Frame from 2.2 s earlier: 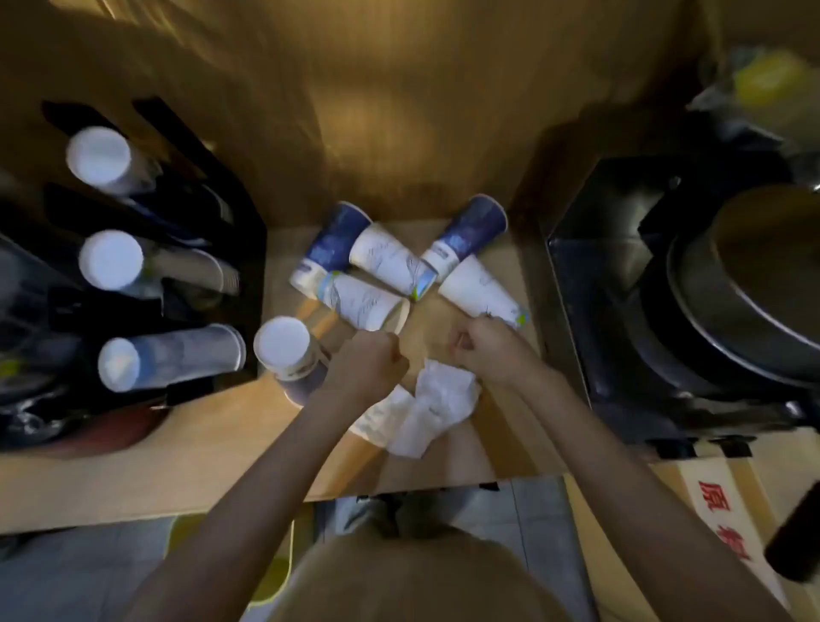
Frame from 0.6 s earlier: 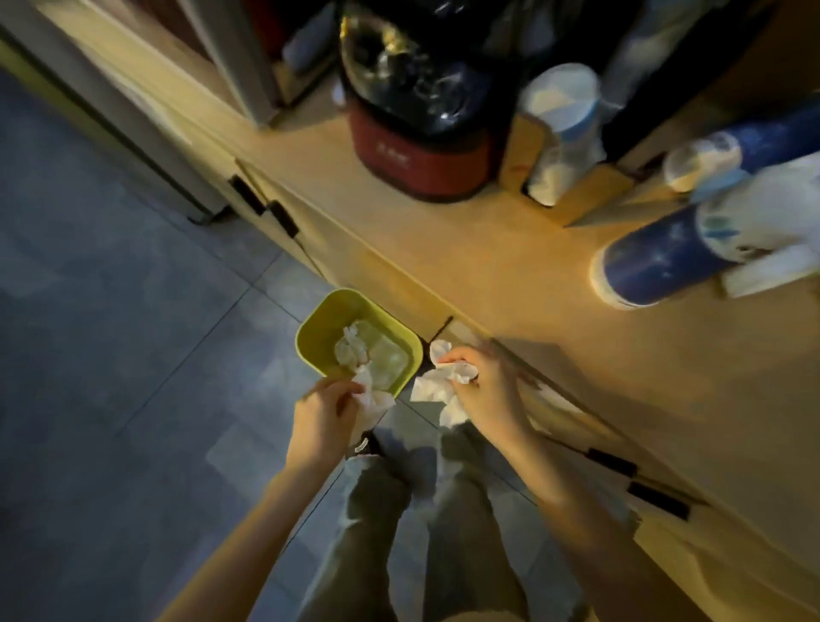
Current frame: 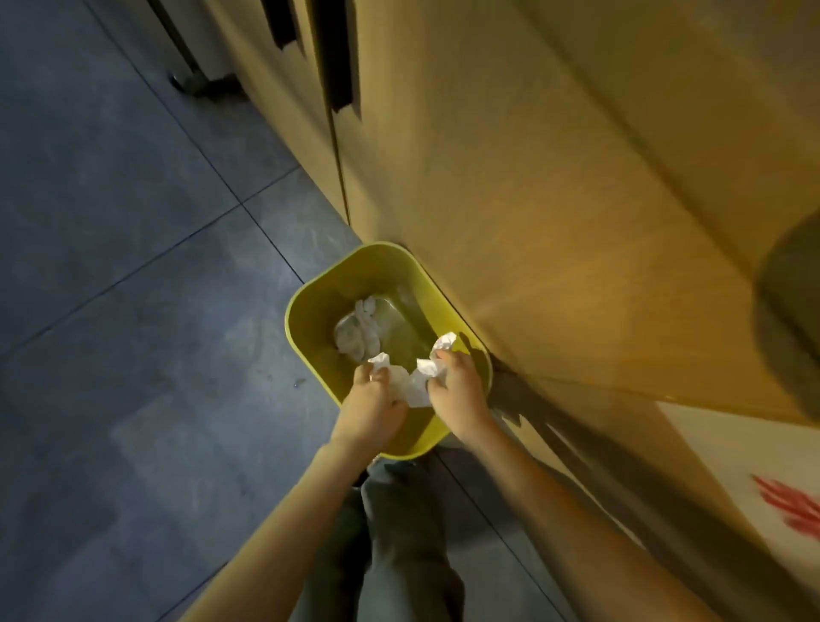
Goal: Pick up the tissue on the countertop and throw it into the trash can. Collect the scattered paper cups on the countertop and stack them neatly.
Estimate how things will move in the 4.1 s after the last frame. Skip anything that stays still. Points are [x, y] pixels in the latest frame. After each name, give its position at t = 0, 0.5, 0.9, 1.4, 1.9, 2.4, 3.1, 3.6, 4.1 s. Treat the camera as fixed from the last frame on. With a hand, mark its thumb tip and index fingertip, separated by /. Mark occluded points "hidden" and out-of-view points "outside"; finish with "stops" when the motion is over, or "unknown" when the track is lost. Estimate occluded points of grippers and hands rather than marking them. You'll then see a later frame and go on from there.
white tissue: [429, 369] [404, 351] [419, 355] hidden hidden hidden hidden hidden hidden
left hand: [392, 390]/[393, 365] [399, 386]/[395, 382] [393, 341]/[383, 370] unknown
right hand: [431, 379]/[431, 351] [416, 369]/[420, 354] [446, 317]/[443, 327] unknown

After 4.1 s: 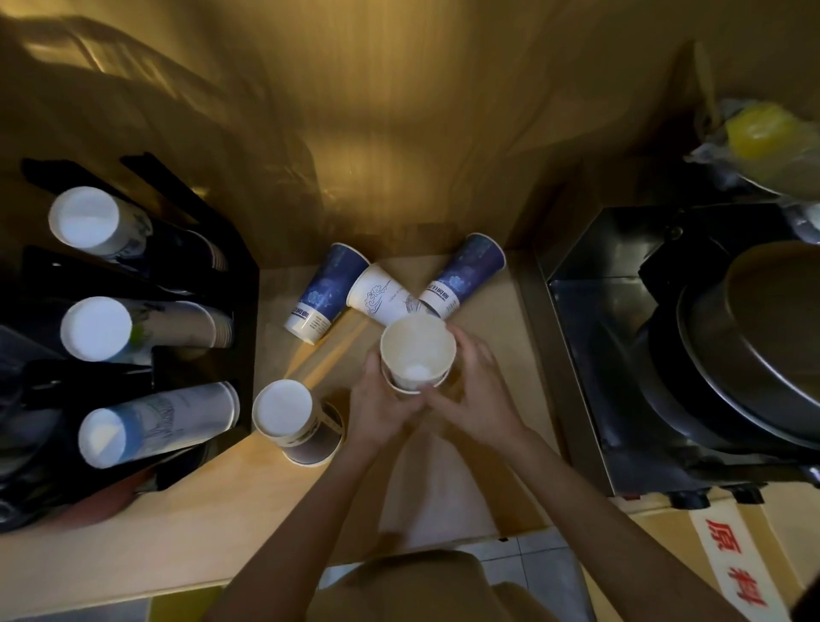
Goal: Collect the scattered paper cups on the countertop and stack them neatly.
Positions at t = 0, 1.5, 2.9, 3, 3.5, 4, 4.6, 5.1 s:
white printed paper cup: [416, 377] [407, 360] [523, 358] [526, 359] stops
white printed paper cup: [383, 296] [404, 263] [533, 341] [537, 344] [532, 351] stops
blue paper cup: [327, 291] [327, 291] [327, 291] [327, 291] [327, 291] [345, 281] [371, 276] [424, 330]
blue paper cup: [464, 273] [464, 273] [464, 273] [464, 273] [464, 273] [463, 274] [458, 250] [495, 259]
left hand: [441, 392]/[399, 335] [430, 389]/[382, 328] [542, 387]/[509, 315] [541, 389]/[511, 318] [431, 291]/[419, 286] [362, 297]/[324, 263] [390, 272]/[349, 249] [444, 370]/[400, 306]
right hand: [418, 385]/[443, 322] [404, 291]/[442, 207] [549, 361]/[548, 322] [552, 348]/[552, 327] [478, 269]/[473, 278] [440, 258]/[459, 285] [442, 246]/[447, 259] [478, 273]/[508, 247]

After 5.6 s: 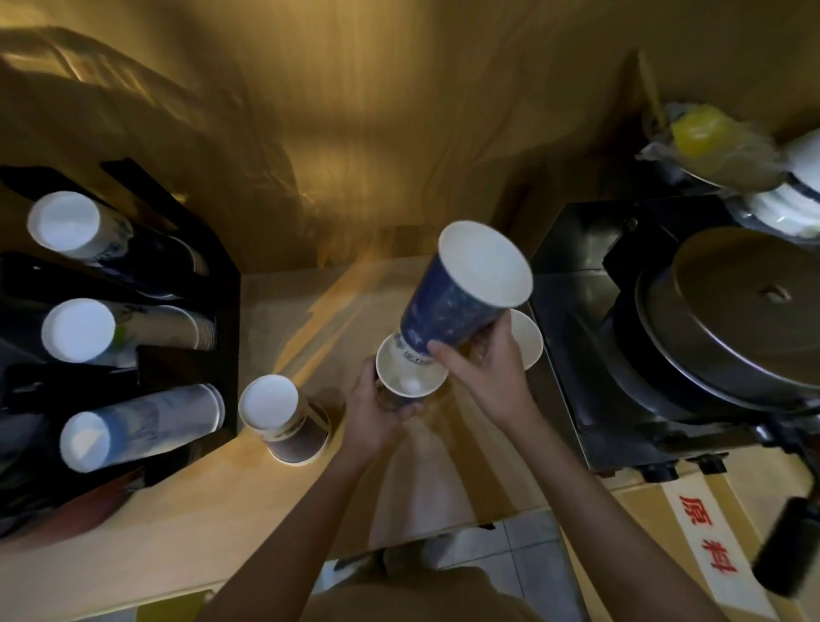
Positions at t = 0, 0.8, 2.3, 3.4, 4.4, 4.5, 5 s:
blue paper cup: [459, 292] [411, 358] [404, 359] stops
stack of blue paper cups: [284, 419] [284, 419] [283, 405] [300, 195] [393, 327] [416, 337] [465, 420]
white printed paper cup: hidden hidden hidden [225, 134] [434, 185] [475, 173] [551, 303]
left hand: [425, 406]/[393, 351] [422, 404]/[391, 355] [288, 457]/[263, 434] [315, 202]/[225, 145] [431, 299]/[384, 205] [444, 308]/[405, 223] [486, 390]/[458, 339]
right hand: [426, 350]/[466, 295] [401, 397]/[431, 331] [258, 393]/[269, 339] [384, 231]/[350, 239] [424, 151]/[448, 124] [486, 116]/[506, 95] [529, 292]/[587, 247]

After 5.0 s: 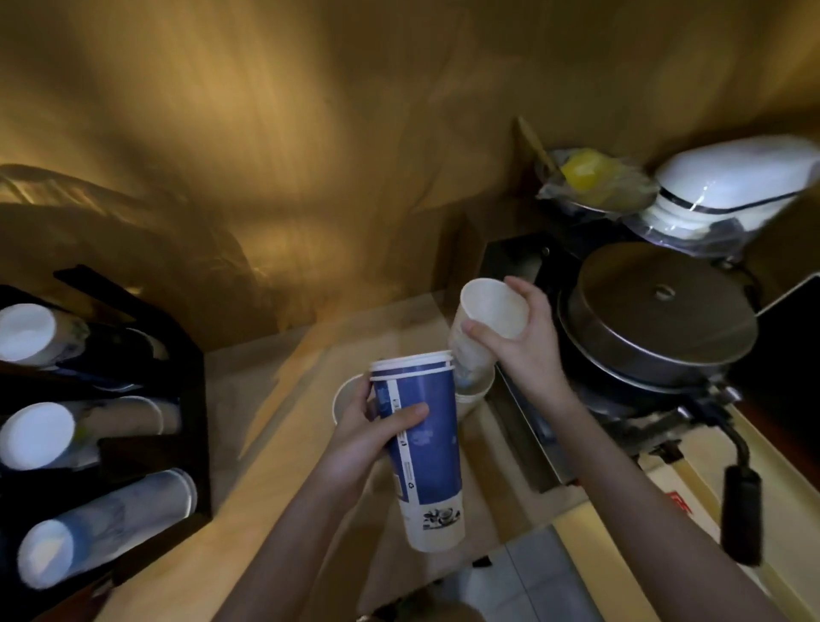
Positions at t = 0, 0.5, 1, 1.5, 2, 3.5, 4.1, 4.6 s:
stack of blue paper cups: [423, 451] [439, 484] [440, 465] [443, 493] [426, 489] [378, 480] [367, 364] [366, 383]
white printed paper cup: [484, 331] [460, 368] [459, 356] hidden hidden hidden hidden hidden
white printed paper cup: [411, 360] [445, 401] [454, 387] [474, 370] [486, 342] [462, 366] stops
left hand: [436, 419]/[408, 377] [453, 465]/[428, 398] [473, 453]/[443, 387] [463, 468]/[443, 399] [436, 453]/[415, 402] [385, 458]/[375, 391] [388, 389]/[333, 286] [387, 423]/[339, 336]
right hand: [463, 325]/[505, 278] [447, 384]/[474, 336] [436, 398]/[444, 354] [477, 348]/[474, 317] [464, 346]/[511, 293] [407, 295]/[412, 275] [356, 345]/[376, 267] [346, 413]/[368, 325]

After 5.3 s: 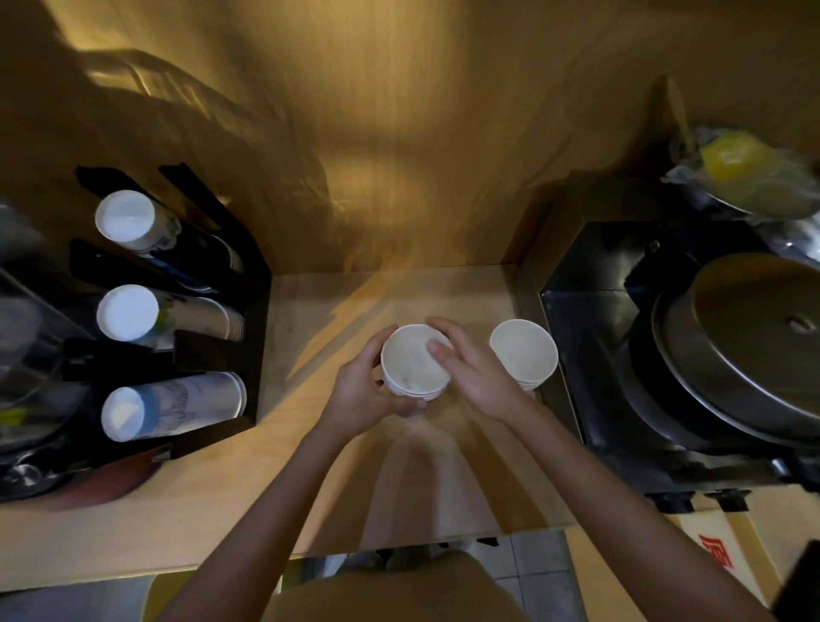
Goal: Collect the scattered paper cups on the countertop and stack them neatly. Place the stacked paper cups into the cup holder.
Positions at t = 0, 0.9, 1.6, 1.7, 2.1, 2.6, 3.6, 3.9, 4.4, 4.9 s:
white printed paper cup: [520, 360] [520, 360] [520, 360] [520, 360] [520, 360] [520, 360] [520, 360] [516, 361] [496, 313] [414, 238]
blue paper cup: [414, 381] [135, 140] outside [17, 143] [111, 203] [124, 208] [133, 223] stops
stack of blue paper cups: [418, 360] [193, 257] hidden hidden hidden hidden hidden hidden hidden hidden
white printed paper cup: [524, 350] [524, 350] [524, 350] [524, 350] [524, 350] [524, 350] [524, 350] [522, 351] [495, 312] hidden
left hand: [428, 407]/[402, 328] [159, 322]/[171, 249] [18, 152]/outside [45, 171]/outside [140, 227]/[65, 162] [152, 235]/[93, 191] [467, 364]/[476, 336] [491, 390]/[490, 337] [450, 285]/[464, 332] [411, 312]/[397, 272]
right hand: [426, 343]/[424, 321] [177, 228]/[192, 219] [59, 228]/[72, 129] [64, 239]/[105, 160] [122, 249]/[148, 187] [143, 258]/[146, 187] [558, 364]/[569, 349] [542, 367]/[542, 364] [519, 331]/[531, 293] [470, 291]/[466, 272]

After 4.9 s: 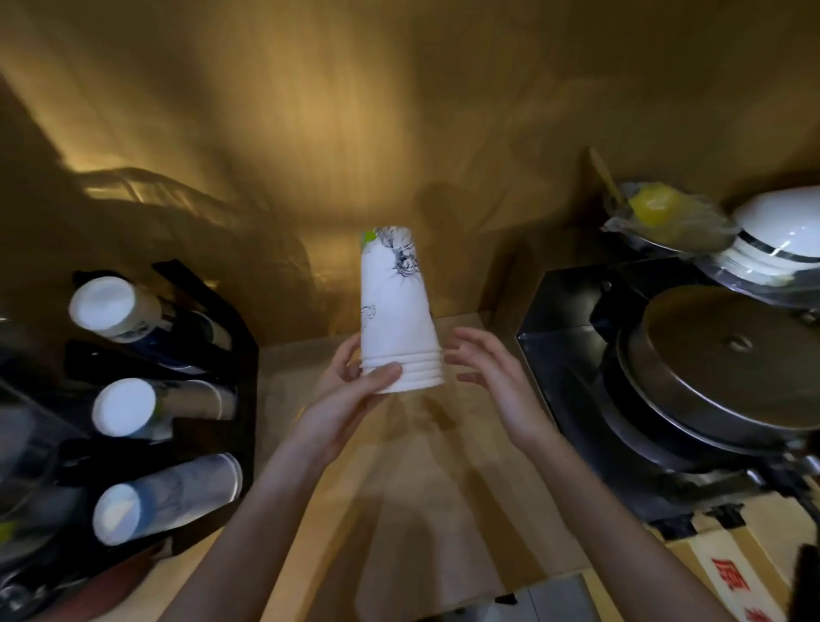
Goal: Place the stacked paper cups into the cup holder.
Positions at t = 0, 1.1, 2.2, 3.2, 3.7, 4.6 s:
white printed paper cup: [397, 305] [120, 486] [137, 519] [142, 506] [141, 518] [164, 497]
left hand: [402, 374]/[384, 336] [134, 557]/[48, 470] [137, 573]/[120, 477] [151, 551]/[121, 472] [155, 549]/[125, 482] [157, 531]/[131, 486]
right hand: [453, 347]/[447, 330] [41, 578]/[91, 444] [98, 578]/[101, 477] [83, 584]/[72, 481] [114, 571]/[92, 490] [155, 492]/[173, 497]

